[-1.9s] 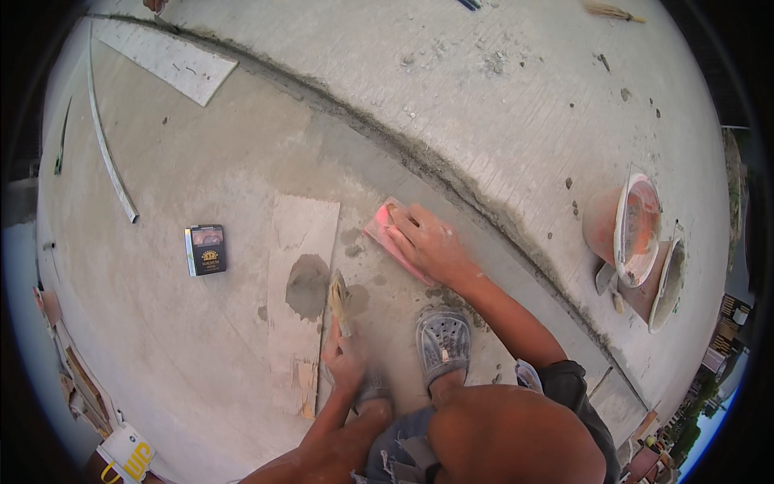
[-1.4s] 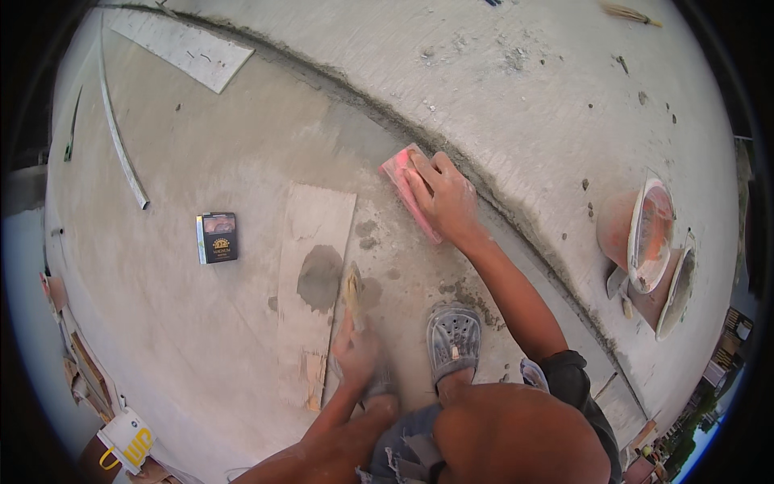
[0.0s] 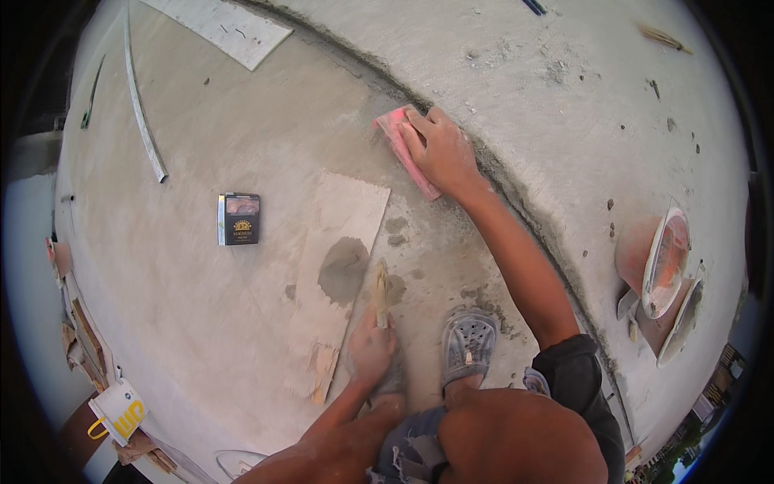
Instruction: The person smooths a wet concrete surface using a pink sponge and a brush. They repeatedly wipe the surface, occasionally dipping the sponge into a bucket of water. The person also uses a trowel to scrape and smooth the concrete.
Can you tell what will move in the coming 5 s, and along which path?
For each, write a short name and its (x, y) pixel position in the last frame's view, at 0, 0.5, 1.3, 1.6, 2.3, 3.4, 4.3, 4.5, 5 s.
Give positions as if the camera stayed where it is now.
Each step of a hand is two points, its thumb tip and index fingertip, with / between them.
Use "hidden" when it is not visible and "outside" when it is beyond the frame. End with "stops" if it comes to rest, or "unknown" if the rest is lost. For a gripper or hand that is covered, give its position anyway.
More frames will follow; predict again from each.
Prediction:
pink sponge float: (406, 152) (372, 211) (409, 219) (416, 222) (422, 260) (577, 323) (650, 311) (648, 304) (663, 300)
wide paintbrush: (381, 298) (378, 300) (378, 294) (377, 294) (384, 298) (425, 219) (686, 312) (664, 285) (655, 297)
left hand: (374, 324)/(381, 299) (378, 327)/(385, 312) (375, 320)/(377, 295) (373, 320)/(375, 297) (382, 326)/(373, 298) (420, 253)/(416, 238) (677, 301)/(687, 298) (655, 287)/(660, 279) (670, 295)/(665, 301)
right hand: (395, 141)/(397, 123) (370, 192)/(366, 170) (410, 186)/(410, 165) (417, 196)/(416, 174) (419, 241)/(404, 231) (603, 316)/(601, 287) (660, 304)/(658, 301) (655, 305)/(655, 300) (672, 294)/(668, 290)

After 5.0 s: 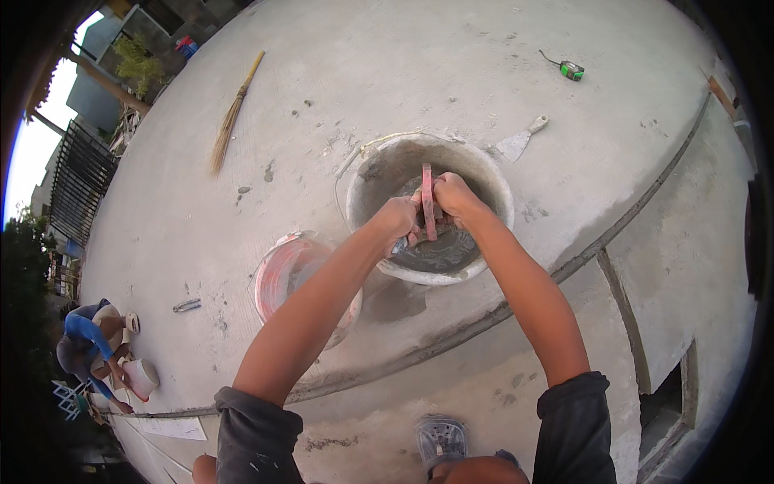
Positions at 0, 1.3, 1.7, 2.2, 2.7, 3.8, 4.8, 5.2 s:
pink sponge float: (428, 202) (426, 229) (468, 172) (611, 240) (475, 375) (256, 424) (237, 398) (256, 395)
wide paintbrush: (403, 240) (394, 230) (418, 215) (229, 380) (284, 479) outside stops
left hand: (411, 200)/(423, 205) (395, 193)/(409, 198) (414, 190)/(424, 198) (222, 388)/(256, 390) outside/(285, 474) outside stops
right hand: (420, 184)/(416, 192) (425, 193)/(414, 186) (482, 155)/(474, 145) (536, 260)/(546, 227) (459, 371)/(464, 359) (259, 428)/(250, 423) (225, 400)/(233, 396) (245, 399)/(256, 393)

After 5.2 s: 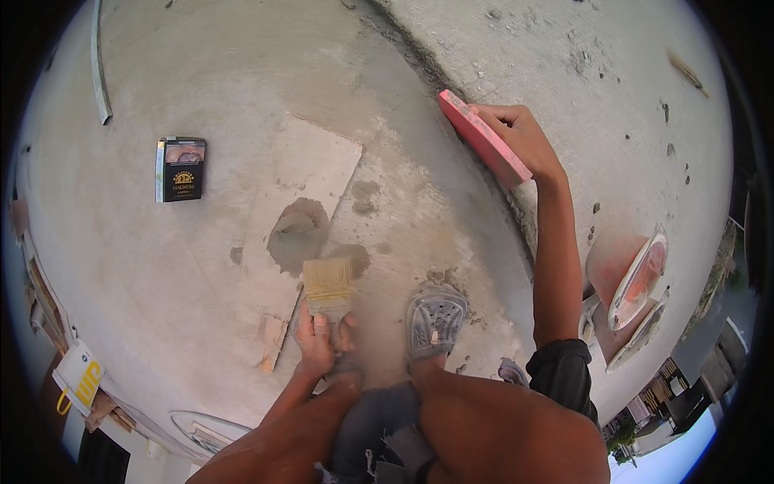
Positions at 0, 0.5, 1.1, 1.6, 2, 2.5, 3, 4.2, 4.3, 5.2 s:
pink sponge float: (484, 138) (446, 72) (486, 152) (475, 107) (469, 120) (525, 217) (492, 160) (513, 226) (522, 250) (530, 272)
wide paintbrush: (328, 290) (327, 286) (326, 284) (326, 282) (324, 283) (322, 281) (321, 281) (317, 281) stops
left hand: (316, 313)/(328, 294) (313, 310)/(327, 288) (313, 307)/(325, 288) (313, 305)/(326, 286) (310, 308)/(325, 289) (309, 306)/(321, 286) (308, 305)/(322, 286) (305, 305)/(320, 288) stops
right hand: (472, 114)/(468, 119) (440, 46)/(434, 44) (484, 128)/(475, 122) (480, 83)/(470, 73) (468, 96)/(457, 87) (528, 194)/(518, 183) (492, 140)/(483, 126) (516, 206)/(508, 192) (528, 232)/(520, 218) (535, 259)/(528, 247)

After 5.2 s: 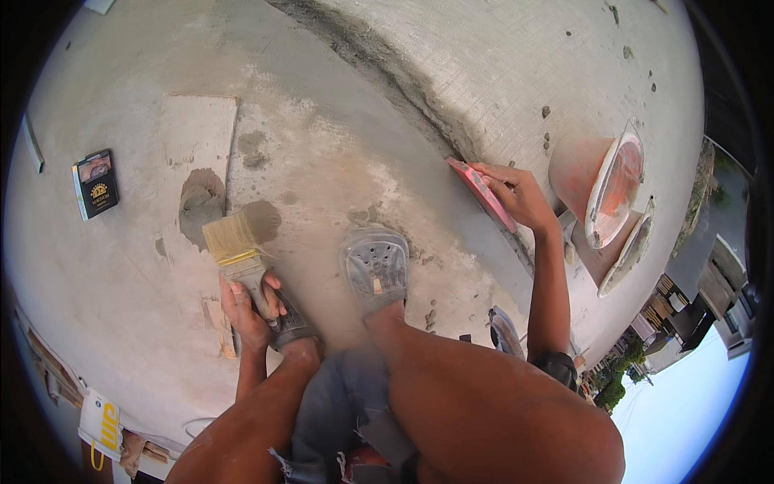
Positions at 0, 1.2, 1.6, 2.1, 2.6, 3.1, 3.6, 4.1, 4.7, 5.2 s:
pink sponge float: (481, 195) (479, 179) (437, 131) (450, 122) (401, 77) (449, 145) (454, 153) (343, 31) (316, 52) (242, 313)
wide paintbrush: (237, 252) (241, 252) (244, 252) (246, 255) (247, 255) (246, 252) (246, 254) (249, 257) (254, 248) (175, 242)
left hand: (228, 281)/(243, 259) (231, 283)/(247, 260) (233, 285)/(248, 258) (236, 283)/(250, 258) (238, 283)/(251, 258) (236, 281)/(250, 256) (236, 283)/(248, 256) (239, 282)/(255, 259) (243, 276)/(262, 250) (183, 278)/(166, 247)
right hand: (483, 179)/(474, 167) (482, 159)/(473, 148) (442, 105)/(433, 96) (451, 97)/(440, 87) (396, 51)/(385, 44) (449, 120)/(440, 109) (453, 128)/(444, 120) (330, 5)/(325, 4) (326, 11)/(295, 20) (238, 293)/(217, 269)

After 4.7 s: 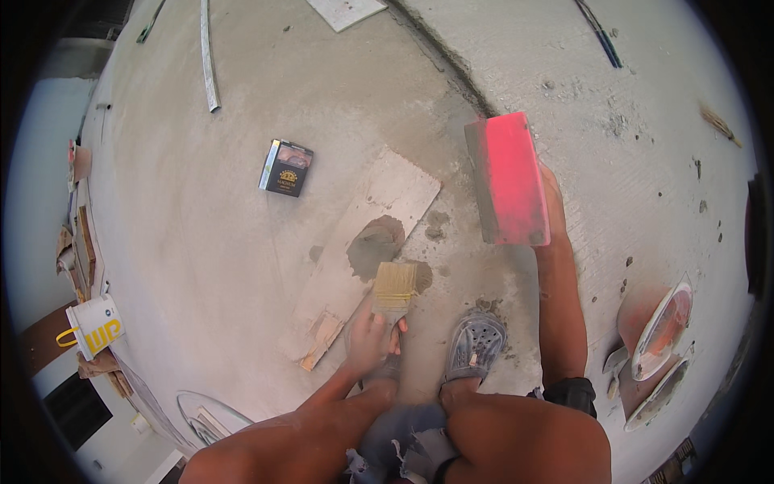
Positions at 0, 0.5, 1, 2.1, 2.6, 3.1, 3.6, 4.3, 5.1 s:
pink sponge float: (508, 179) (378, 334) (504, 262) (481, 179) (493, 277) (509, 253) (467, 181) (515, 146) (497, 130)
wide paintbrush: (393, 294) (337, 256) (365, 293) (367, 287) (359, 287) (362, 287) (365, 289) (370, 294) (369, 294)
left hand: (377, 310)/(395, 298) (334, 286)/(321, 255) (358, 316)/(368, 311) (362, 310)/(371, 305) (352, 309)/(362, 306) (356, 309)/(365, 308) (359, 312)/(367, 307) stops
right hand: (524, 155)/(499, 147) (385, 318)/(376, 294) (506, 263)/(519, 240) (482, 173)/(491, 155) (497, 276)/(504, 257) (502, 257)/(511, 236) (466, 176)/(474, 156) (515, 120)/(510, 116) (496, 109)/(489, 102)

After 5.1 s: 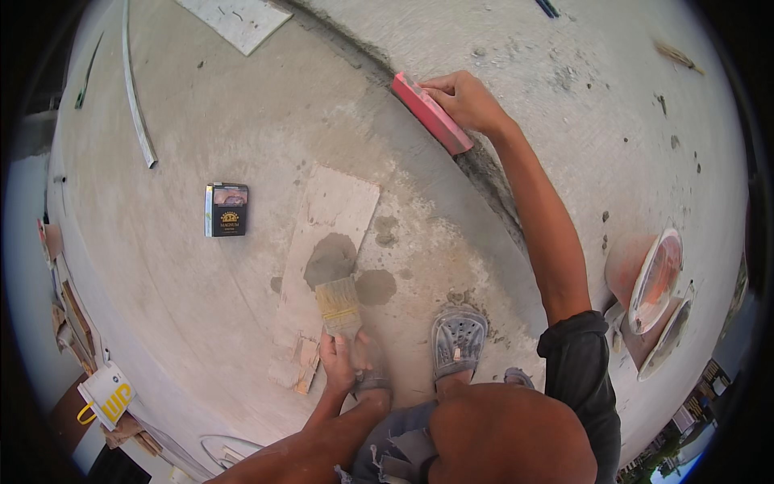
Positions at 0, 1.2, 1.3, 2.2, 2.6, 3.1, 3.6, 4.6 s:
pink sponge float: (432, 114) (481, 179) (486, 185) (533, 259) (569, 263) (481, 253) (459, 255) (484, 238)
wide paintbrush: (340, 310) (335, 306) (335, 305) (326, 309) (277, 303) (291, 278) (264, 259) (239, 298)
plywood board with mortar lump: (325, 271) (325, 271) (325, 271) (325, 271) (323, 272) (329, 264) (295, 243) (197, 265)
left hand: (335, 334)/(344, 319) (332, 330)/(343, 321) (331, 329)/(343, 324) (325, 332)/(335, 325) (327, 321)/(277, 316) (341, 308)/(278, 295) (308, 285)/(250, 266) (234, 340)/(243, 304)
right hand: (426, 92)/(419, 86) (477, 159)/(469, 150) (482, 166)/(475, 156) (537, 241)/(531, 231) (579, 250)/(570, 239) (490, 234)/(479, 223) (465, 235)/(453, 223) (475, 242)/(469, 226)

